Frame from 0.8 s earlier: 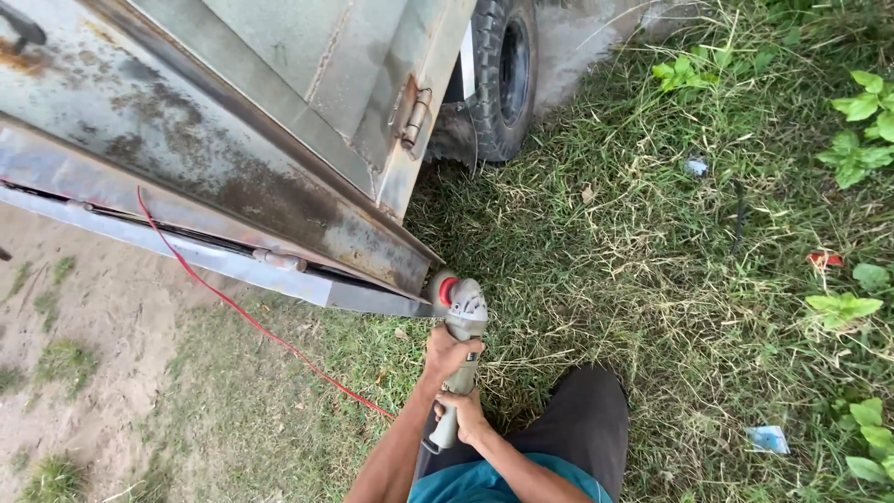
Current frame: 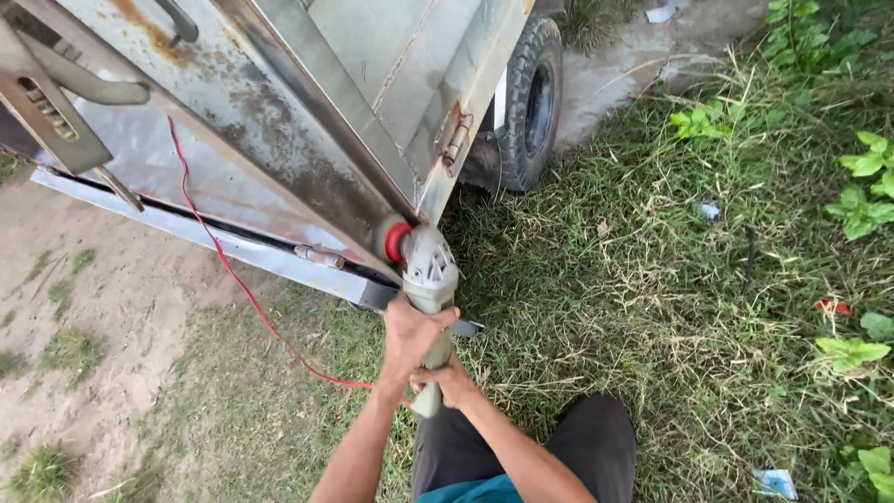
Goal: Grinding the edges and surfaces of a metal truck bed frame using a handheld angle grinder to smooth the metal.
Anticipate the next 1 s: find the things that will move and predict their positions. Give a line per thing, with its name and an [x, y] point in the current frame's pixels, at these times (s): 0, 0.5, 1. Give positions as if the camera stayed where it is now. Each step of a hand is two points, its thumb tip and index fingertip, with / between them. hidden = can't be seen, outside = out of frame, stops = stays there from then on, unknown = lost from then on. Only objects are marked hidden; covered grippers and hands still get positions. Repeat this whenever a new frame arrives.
grey angle grinder with red wire brush: [429, 300] [427, 298] [457, 301]
left hand: [468, 313]/[439, 301] [454, 310]/[437, 296] [480, 310]/[450, 337]
right hand: [405, 370]/[414, 350] [404, 372]/[414, 342] [454, 392]/[448, 380]

